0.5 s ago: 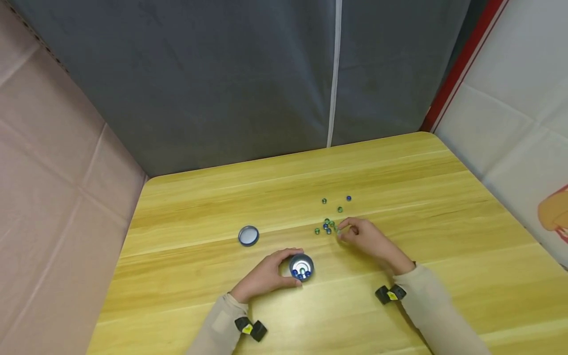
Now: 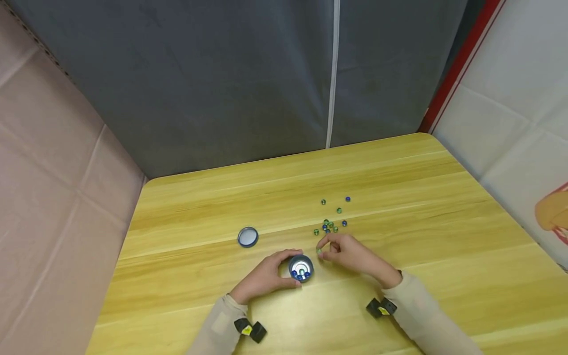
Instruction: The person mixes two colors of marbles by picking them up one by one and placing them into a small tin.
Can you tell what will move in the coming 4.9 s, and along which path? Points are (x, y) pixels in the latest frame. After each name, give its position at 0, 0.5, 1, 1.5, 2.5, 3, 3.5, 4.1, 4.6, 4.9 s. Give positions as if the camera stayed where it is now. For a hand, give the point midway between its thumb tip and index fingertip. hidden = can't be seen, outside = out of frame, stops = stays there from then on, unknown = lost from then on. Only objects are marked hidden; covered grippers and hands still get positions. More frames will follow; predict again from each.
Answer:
green glass marble: (319, 251) (313, 260) (312, 261) (312, 261) (294, 266) stops
right hand: (318, 256) (313, 264) (312, 266) (310, 267) (307, 268) (319, 252) (333, 238) (344, 227) stops

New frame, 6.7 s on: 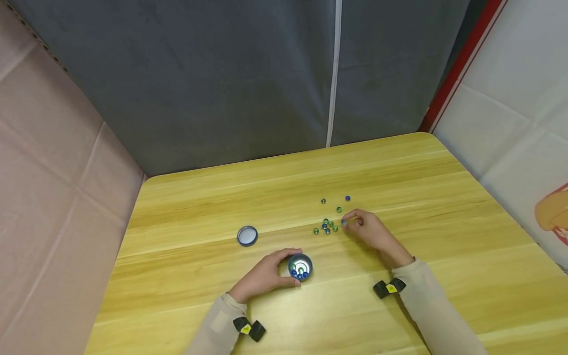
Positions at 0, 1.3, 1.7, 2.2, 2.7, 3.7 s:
blue glass marble: (343, 222) (319, 244) (311, 252) (304, 260) (303, 262) hidden
right hand: (344, 225) (319, 248) (311, 256) (303, 266) (302, 268) (325, 236)

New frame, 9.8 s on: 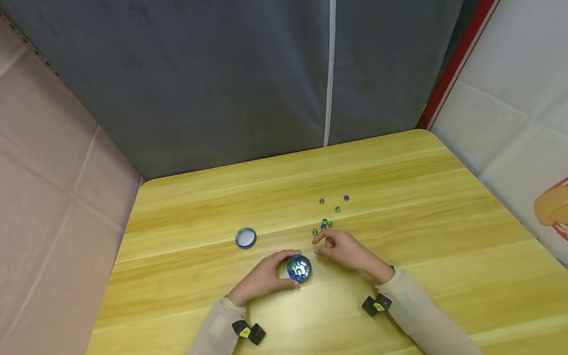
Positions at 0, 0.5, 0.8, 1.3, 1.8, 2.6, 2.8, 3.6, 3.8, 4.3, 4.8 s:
blue glass marble: (327, 232) (327, 232) (327, 232) (327, 232) (327, 233) (327, 234) (327, 234) (324, 235) (321, 239) (311, 249) (304, 260)
right hand: (314, 251) (322, 240) (325, 237) (327, 234) (326, 235) (327, 237) (326, 237) (325, 238) (320, 241) (310, 254) (303, 265)

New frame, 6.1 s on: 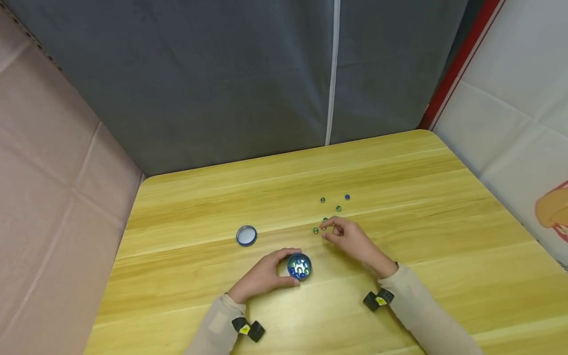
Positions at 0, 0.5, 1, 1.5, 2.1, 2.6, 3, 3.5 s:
green glass marble: (330, 223) (330, 223) (330, 223) (330, 223) (330, 222) (330, 222) (329, 221) (320, 230)
right hand: (322, 234) (329, 227) (332, 225) (332, 224) (332, 225) (333, 225) (331, 225) (320, 235)

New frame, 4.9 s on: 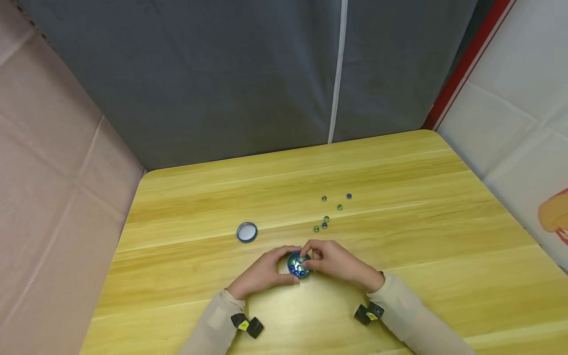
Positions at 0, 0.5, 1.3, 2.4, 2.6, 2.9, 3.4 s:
right hand: (301, 265) (301, 263) (310, 241) (315, 230) (315, 231) (316, 233) (316, 236)

